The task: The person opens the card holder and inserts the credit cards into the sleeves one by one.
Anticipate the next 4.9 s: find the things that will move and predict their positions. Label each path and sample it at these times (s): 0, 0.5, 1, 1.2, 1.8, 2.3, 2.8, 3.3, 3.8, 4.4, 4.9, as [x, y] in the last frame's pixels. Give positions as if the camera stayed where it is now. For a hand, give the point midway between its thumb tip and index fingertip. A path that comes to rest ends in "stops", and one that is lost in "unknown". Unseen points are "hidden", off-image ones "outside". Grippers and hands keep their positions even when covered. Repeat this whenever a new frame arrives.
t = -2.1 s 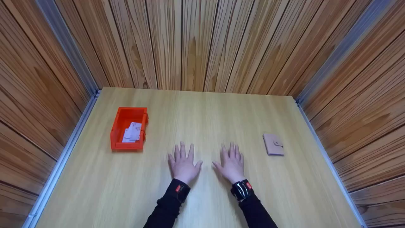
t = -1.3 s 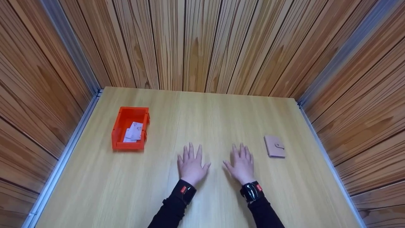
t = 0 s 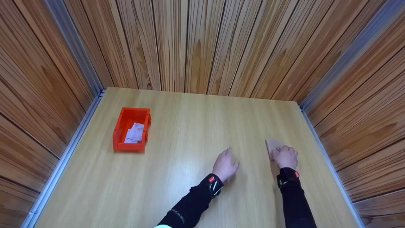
pink card holder: [274, 148] [274, 148] [274, 149] [274, 150] [275, 150] [273, 151] [272, 152] [266, 149] [253, 148] [237, 149] [225, 147]
left hand: [237, 155] [242, 157] [243, 158] [242, 158] [240, 158] [239, 157] [238, 157] [237, 155] [234, 152] [229, 147] [220, 144]
right hand: [282, 151] [282, 151] [281, 151] [282, 151] [282, 151] [282, 152] [282, 152] [277, 148] [263, 147] [247, 147] [236, 146]

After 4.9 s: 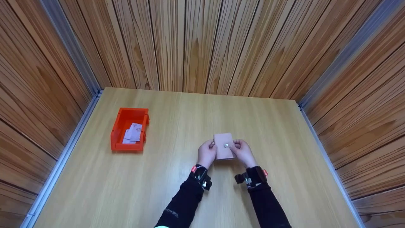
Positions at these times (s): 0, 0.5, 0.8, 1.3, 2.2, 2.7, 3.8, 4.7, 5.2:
pink card holder: [224, 146] [215, 147] [211, 149] [208, 152] [205, 152] stops
left hand: [218, 144] [210, 144] [206, 145] [202, 148] stops
right hand: [235, 145] [225, 147] [221, 149] [217, 151] [215, 152] [214, 152] [215, 152] [214, 151] [212, 153]

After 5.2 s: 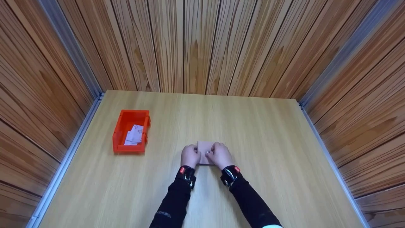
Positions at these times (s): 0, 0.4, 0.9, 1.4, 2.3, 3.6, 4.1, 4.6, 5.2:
right hand: [213, 153] [212, 153] [213, 153] [213, 152] [215, 152] [226, 150] [228, 153] stops

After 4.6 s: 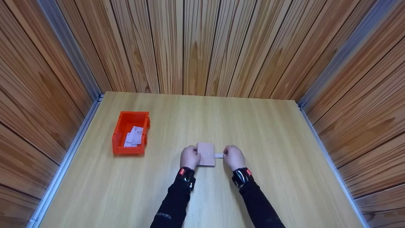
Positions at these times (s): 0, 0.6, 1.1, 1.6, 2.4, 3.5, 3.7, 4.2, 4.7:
left hand: [201, 153] [201, 152] [201, 153] [205, 149] [213, 157] [215, 161] stops

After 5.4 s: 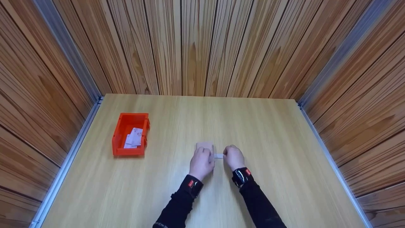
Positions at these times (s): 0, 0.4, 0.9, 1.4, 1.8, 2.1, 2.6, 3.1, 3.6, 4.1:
left hand: [214, 159] [212, 159] [209, 158] [202, 157] [195, 157] [192, 158] [186, 161] [184, 164] stops

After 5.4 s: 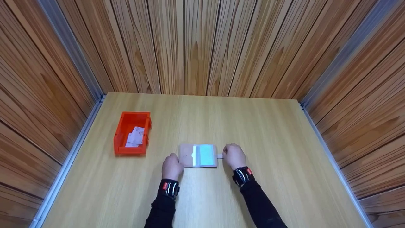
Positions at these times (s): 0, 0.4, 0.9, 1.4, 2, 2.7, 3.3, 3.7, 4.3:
left hand: [182, 165] [182, 164] [182, 165] [182, 165] [182, 165] [181, 158] [169, 147] [163, 143] [153, 137]
right hand: [228, 154] [222, 153] [216, 155] stops

